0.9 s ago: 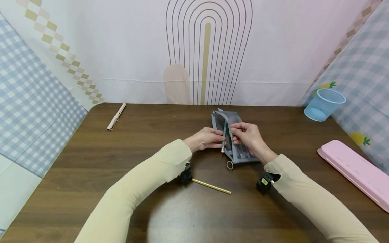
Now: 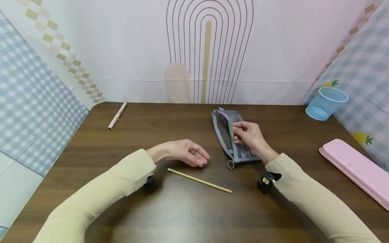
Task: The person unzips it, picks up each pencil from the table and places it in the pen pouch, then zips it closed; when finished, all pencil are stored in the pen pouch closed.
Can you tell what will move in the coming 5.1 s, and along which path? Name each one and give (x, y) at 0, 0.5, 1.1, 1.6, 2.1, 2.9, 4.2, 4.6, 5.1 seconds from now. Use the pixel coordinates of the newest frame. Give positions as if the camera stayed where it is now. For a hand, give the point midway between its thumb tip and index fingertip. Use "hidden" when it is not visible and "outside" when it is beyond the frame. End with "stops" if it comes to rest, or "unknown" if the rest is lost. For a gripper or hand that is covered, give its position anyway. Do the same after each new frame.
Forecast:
yellow pencil: (200, 181) (200, 181) (201, 176) (197, 177) (194, 217) (194, 217) (185, 177) (205, 151) (224, 139)
left hand: (207, 161) (196, 176) (196, 174) (195, 165) (197, 171) (198, 201) (197, 160) (208, 134) (223, 124)

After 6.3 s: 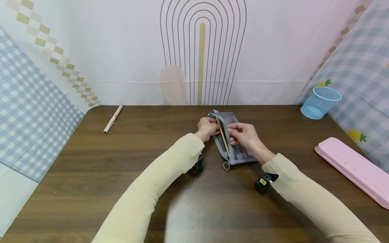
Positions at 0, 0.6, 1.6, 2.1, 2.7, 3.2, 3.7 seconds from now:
gray mesh zipper pen pouch: (232, 138) (230, 137) (221, 133) (213, 132) (207, 131) stops
left hand: (221, 123) (198, 113) (194, 127) (185, 130) (204, 132) (236, 152) (237, 150)
right hand: (229, 129) (231, 130) (253, 137) (245, 135) (236, 134) stops

